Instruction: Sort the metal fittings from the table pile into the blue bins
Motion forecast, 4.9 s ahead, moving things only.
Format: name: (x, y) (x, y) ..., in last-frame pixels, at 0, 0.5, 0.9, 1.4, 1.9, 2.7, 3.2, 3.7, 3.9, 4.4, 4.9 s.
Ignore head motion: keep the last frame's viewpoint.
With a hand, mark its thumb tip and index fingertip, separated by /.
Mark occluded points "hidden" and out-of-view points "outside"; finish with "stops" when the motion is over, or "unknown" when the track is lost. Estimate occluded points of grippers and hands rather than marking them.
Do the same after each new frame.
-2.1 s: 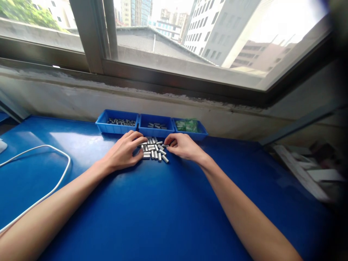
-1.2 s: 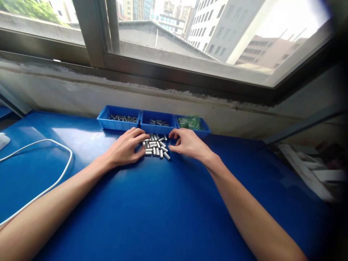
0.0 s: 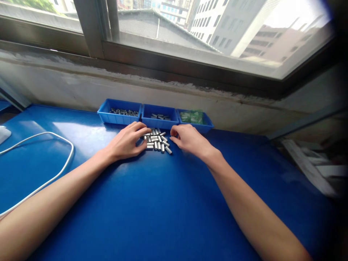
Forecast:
silver metal fitting: (171, 137) (169, 126) (175, 115) hidden hidden hidden hidden hidden hidden hidden hidden
silver metal fitting: (163, 134) (163, 134) (163, 134) (162, 134) (168, 135) (166, 129) (178, 117) hidden hidden hidden hidden
silver metal fitting: (164, 138) (164, 138) (164, 138) (164, 138) (164, 138) (164, 138) (164, 138) (164, 138) (166, 135) (164, 130) (178, 115)
right hand: (173, 137)/(171, 136) (169, 126)/(167, 123) (175, 118)/(178, 110) (169, 138)/(161, 135) (172, 137)/(167, 134) (167, 132)/(167, 123) (179, 113)/(181, 111) (167, 138)/(165, 135) (170, 137)/(165, 135) (167, 132)/(168, 130) (177, 117)/(178, 114)

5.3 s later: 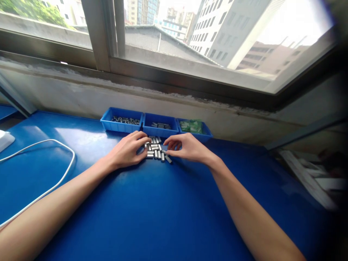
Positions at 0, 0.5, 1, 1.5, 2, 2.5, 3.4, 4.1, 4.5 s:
silver metal fitting: (165, 152) (164, 146) (165, 144) (177, 129) hidden hidden hidden hidden hidden
silver metal fitting: (169, 159) (169, 159) (169, 159) (169, 159) (167, 158) (167, 138) (171, 129) hidden hidden
silver metal fitting: hidden hidden hidden hidden hidden hidden (140, 143) (148, 140) (151, 138)
left hand: (147, 149)/(153, 143) (147, 148)/(153, 143) (147, 148)/(152, 143) (147, 148)/(152, 143) (147, 148)/(152, 143) (147, 148)/(153, 143) (141, 147)/(145, 142) (146, 141)/(151, 131) (149, 145)/(152, 133)
right hand: (167, 152)/(163, 147) (168, 147)/(164, 145) (170, 145)/(164, 143) (179, 128)/(175, 128) (170, 161)/(169, 156) (171, 140)/(168, 138) (174, 131)/(169, 129) (163, 139)/(159, 134) (154, 140)/(154, 138)

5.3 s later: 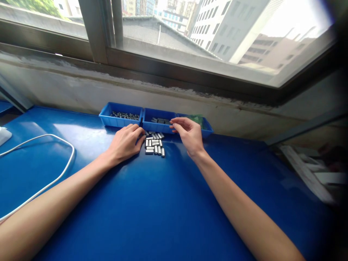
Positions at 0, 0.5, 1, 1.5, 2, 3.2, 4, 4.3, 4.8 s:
silver metal fitting: (146, 133) (148, 133) (151, 136) (161, 121) hidden hidden hidden hidden hidden
silver metal fitting: hidden hidden hidden hidden (145, 138) (150, 136) (167, 117) hidden hidden
left hand: (145, 136)/(144, 136) (148, 136)/(149, 129) (150, 141)/(151, 132) (145, 135)/(150, 132) (142, 139)/(149, 136) (150, 139)/(148, 123) (149, 142)/(153, 140) (146, 143)/(152, 138) (146, 137)/(147, 134)
right hand: (173, 123)/(171, 121) (164, 130)/(161, 128) (153, 141)/(148, 135) (165, 130)/(163, 120) (168, 127)/(167, 117) (154, 139)/(150, 133) (170, 126)/(168, 117) (169, 127)/(166, 117) (168, 127)/(166, 121)

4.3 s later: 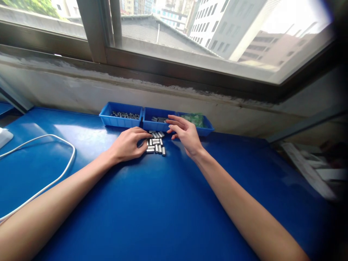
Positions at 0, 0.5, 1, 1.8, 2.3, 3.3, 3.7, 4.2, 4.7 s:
silver metal fitting: hidden (146, 134) (149, 134) (161, 120) hidden hidden hidden hidden hidden
silver metal fitting: hidden (147, 142) (147, 142) (145, 141) (144, 140) (151, 135) (165, 117) hidden hidden
left hand: (147, 142)/(153, 136) (147, 136)/(148, 133) (148, 135)/(152, 127) (149, 139)/(151, 135) (147, 143)/(150, 140) (151, 138)/(153, 125) (148, 143)/(154, 142) (148, 138)/(147, 136) (148, 134)/(146, 130)
right hand: (169, 126)/(167, 116) (169, 126)/(167, 120) (162, 132)/(160, 129) (166, 128)/(161, 120) (168, 127)/(166, 115) (157, 143)/(148, 134) (168, 130)/(165, 115) (166, 129)/(164, 116) (160, 135)/(156, 127)

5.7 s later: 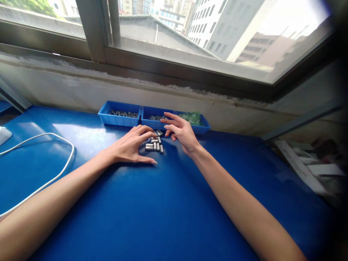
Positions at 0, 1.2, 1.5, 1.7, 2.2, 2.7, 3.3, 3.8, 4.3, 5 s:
silver metal fitting: hidden (148, 136) (144, 130) (145, 130) (148, 133) (151, 130) (159, 118) hidden hidden hidden
silver metal fitting: hidden (149, 141) (149, 141) (149, 141) (149, 141) (149, 141) (150, 138) (147, 129) (150, 129) hidden
silver metal fitting: (162, 149) (162, 149) (162, 149) (162, 149) (162, 149) (162, 149) (162, 149) (162, 149) (162, 149) (160, 140)
left hand: (154, 163)/(158, 139) (149, 139)/(153, 133) (147, 133)/(146, 124) (147, 134)/(146, 125) (149, 135)/(149, 125) (150, 137)/(150, 127) (150, 140)/(154, 138) (148, 131)/(148, 125) (149, 130)/(147, 121) (155, 150)/(160, 148)
right hand: (166, 127)/(163, 113) (161, 130)/(158, 127) (160, 131)/(158, 128) (158, 133)/(155, 130) (152, 139)/(147, 133) (157, 133)/(152, 128) (161, 128)/(159, 119) (157, 133)/(153, 125) (156, 133)/(151, 125) (165, 128)/(161, 125)

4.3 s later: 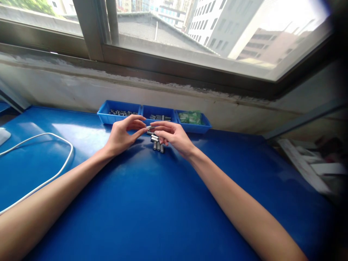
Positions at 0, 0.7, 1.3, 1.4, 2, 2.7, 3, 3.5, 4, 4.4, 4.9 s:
silver metal fitting: hidden hidden (148, 139) (148, 138) (149, 131) (155, 125) (167, 118) hidden hidden hidden hidden
silver metal fitting: hidden hidden hidden hidden (137, 143) (136, 142) (135, 141) (143, 130) (151, 130) (152, 132) hidden
silver metal fitting: (162, 148) (160, 140) stops
left hand: (149, 130)/(146, 120) (154, 150)/(160, 148) (150, 142)/(152, 140) (150, 141)/(151, 138) (148, 125)/(145, 112) (149, 136)/(146, 133) (145, 142)/(143, 141) (142, 133)/(146, 129) (152, 131)/(147, 128) (153, 134)/(148, 122) (154, 147)/(155, 140)
right hand: (156, 133)/(150, 124) (165, 127)/(161, 125) (162, 130)/(158, 126) (161, 130)/(157, 126) (153, 138)/(150, 132) (155, 127)/(156, 128) (166, 119)/(168, 121) (168, 122)/(167, 119) (154, 133)/(151, 127) (154, 133)/(150, 129) (167, 123)/(165, 113)

